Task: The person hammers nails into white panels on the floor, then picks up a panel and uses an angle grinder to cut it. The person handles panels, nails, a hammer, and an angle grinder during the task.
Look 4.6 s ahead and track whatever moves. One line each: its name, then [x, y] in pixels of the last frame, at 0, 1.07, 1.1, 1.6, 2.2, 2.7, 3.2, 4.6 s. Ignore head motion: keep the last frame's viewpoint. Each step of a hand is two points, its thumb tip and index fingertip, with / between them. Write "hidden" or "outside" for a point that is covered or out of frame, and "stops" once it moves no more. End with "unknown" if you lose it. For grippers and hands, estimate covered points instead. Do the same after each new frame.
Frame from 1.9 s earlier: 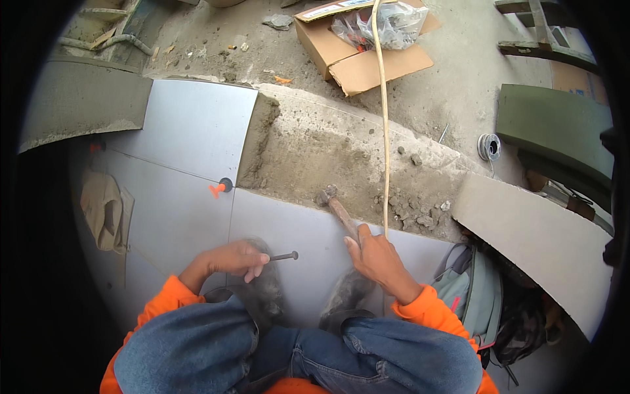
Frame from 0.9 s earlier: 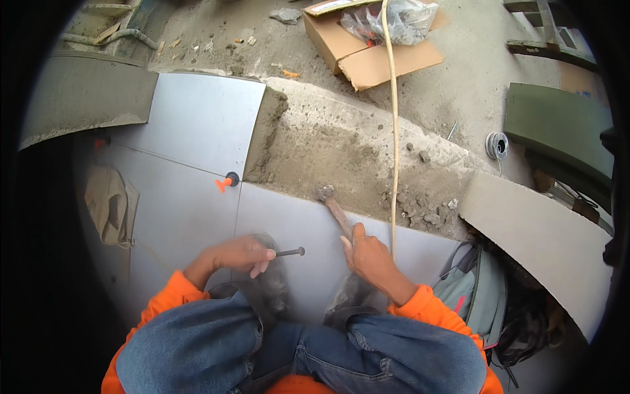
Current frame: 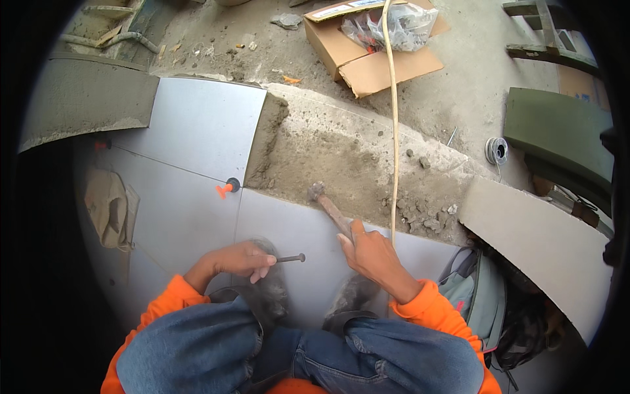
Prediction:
ball-peen hammer with wooden handle: [332, 210] [349, 221] [348, 223] [352, 221] [330, 271] [347, 288] stops
large steel nail (chisel): [286, 259] [287, 258] [287, 258] [286, 257] [278, 239] [339, 188] [366, 239] [357, 228]
left hand: [275, 259]/[263, 277] [275, 259]/[265, 277] [274, 259]/[264, 277] [274, 258]/[263, 276] [264, 245]/[264, 257] [368, 213]/[363, 220] [386, 296]/[377, 282] [382, 276]/[372, 262]
right hand: [341, 239]/[355, 238] [357, 248]/[370, 247] [358, 247]/[371, 246] [357, 248]/[371, 249] [347, 290]/[356, 275] [368, 262]/[376, 213] [359, 237]/[363, 224] [340, 228]/[341, 219]

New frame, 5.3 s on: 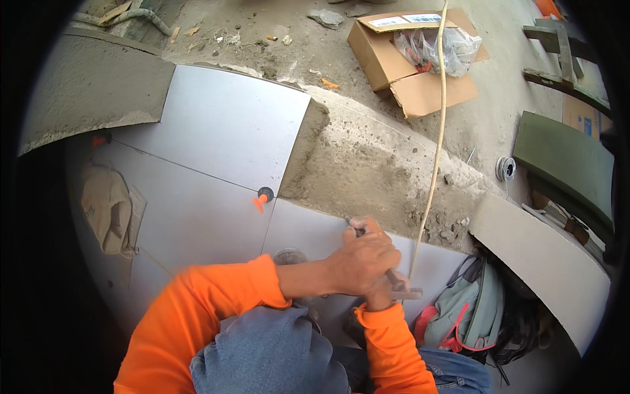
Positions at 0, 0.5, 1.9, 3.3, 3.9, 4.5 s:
ball-peen hammer with wooden handle: [406, 294] [406, 294] [406, 294] [515, 277] [552, 250] [535, 248]
large steel nail (chisel): [358, 231] hidden [479, 261] [475, 227] [488, 223] [484, 234]
left hand: [383, 276]/[374, 266] [361, 271]/[341, 257] [389, 255]/[398, 228] [475, 235]/[478, 229] [483, 234]/[483, 229] [480, 240]/[481, 236]
right hand: [334, 228]/[337, 226] [298, 218]/[302, 211] [452, 251]/[454, 247] [497, 292]/[499, 285] [542, 271]/[555, 250] [534, 267]/[550, 241]

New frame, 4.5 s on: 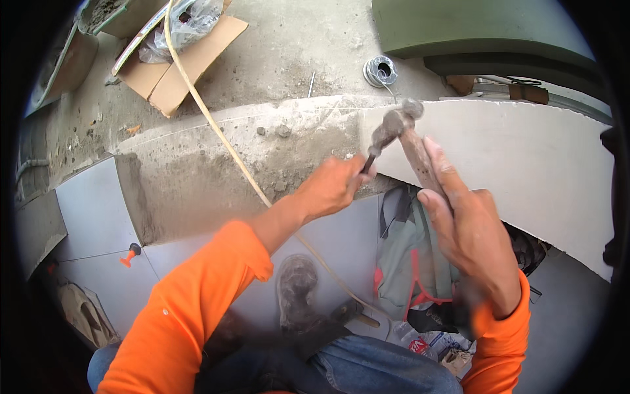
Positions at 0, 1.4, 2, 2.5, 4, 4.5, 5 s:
ball-peen hammer with wooden handle: [415, 153] [421, 173] [417, 170] [483, 141] hidden hidden hidden
large steel nail (chisel): [368, 164] [374, 155] [377, 166] [353, 169] [131, 307] [132, 319] [135, 320]
left hand: [365, 175]/[367, 169] [372, 166]/[373, 162] [373, 177]/[376, 172] [354, 177]/[358, 172] [129, 304]/[133, 294] [127, 313]/[131, 310] [131, 316]/[135, 312]
right hand: [449, 180]/[458, 121] [435, 217]/[440, 162] [428, 214]/[441, 161] [455, 205]/[481, 140] [341, 315]/[350, 307] [276, 197]/[298, 156] [275, 167]/[260, 155]

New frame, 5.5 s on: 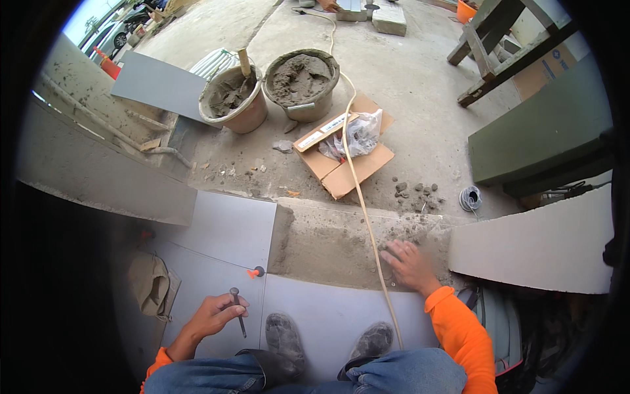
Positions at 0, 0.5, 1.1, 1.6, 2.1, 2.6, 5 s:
large steel nail (chisel): [239, 311] [240, 332] [214, 347] hidden hidden hidden [207, 339]
notched light grey tile panel: [162, 87] [162, 87] [162, 87] [162, 87] [162, 87] [162, 87] [163, 74]
left hand: [241, 309]/[245, 307] [249, 327]/[248, 330] [221, 352]/[217, 353] [208, 337]/[206, 339] [222, 258]/[224, 260] [231, 224]/[222, 214] [158, 88]/[152, 93]
right hand: [396, 264]/[385, 251] [404, 248]/[404, 229] [428, 226]/[435, 213] [407, 267]/[406, 263] [453, 254]/[453, 248] [432, 361]/[446, 309] unknown

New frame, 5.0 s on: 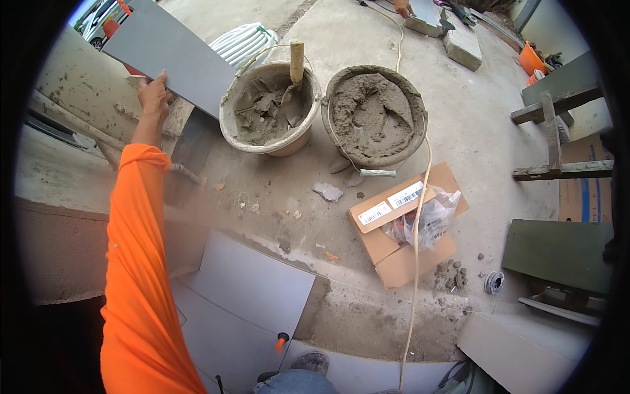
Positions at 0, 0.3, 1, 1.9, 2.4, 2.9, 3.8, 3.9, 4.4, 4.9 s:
notched light grey tile panel: [172, 57] [188, 57] [305, 167] [383, 351] [274, 341] [334, 339] [399, 343] [402, 343] stops

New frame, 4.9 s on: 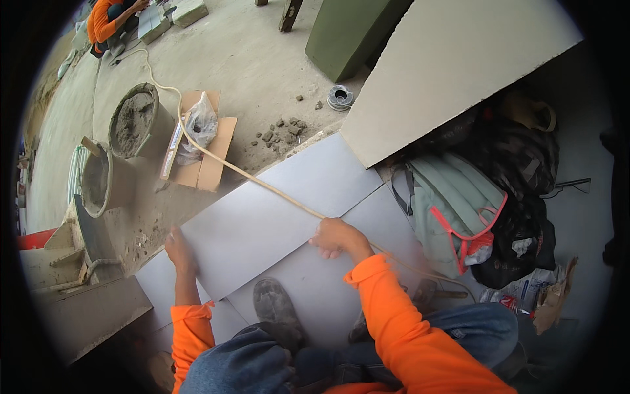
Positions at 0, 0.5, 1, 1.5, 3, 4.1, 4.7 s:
notched light grey tile panel: [276, 212] [271, 220] [276, 217] [267, 218] [285, 224] [295, 218] [282, 214]
left hand: [174, 225]/[182, 232] [182, 222]/[182, 232] [188, 224]/[188, 234] [191, 236]/[191, 237] [231, 216]/[226, 207] [231, 214]/[223, 216] [232, 210]/[228, 214]
right hand: [307, 234]/[317, 242] [265, 180]/[277, 160] [312, 155]/[316, 146] [272, 176]/[272, 171] [292, 180]/[292, 175] [384, 173]/[385, 173] [388, 171]/[388, 170]

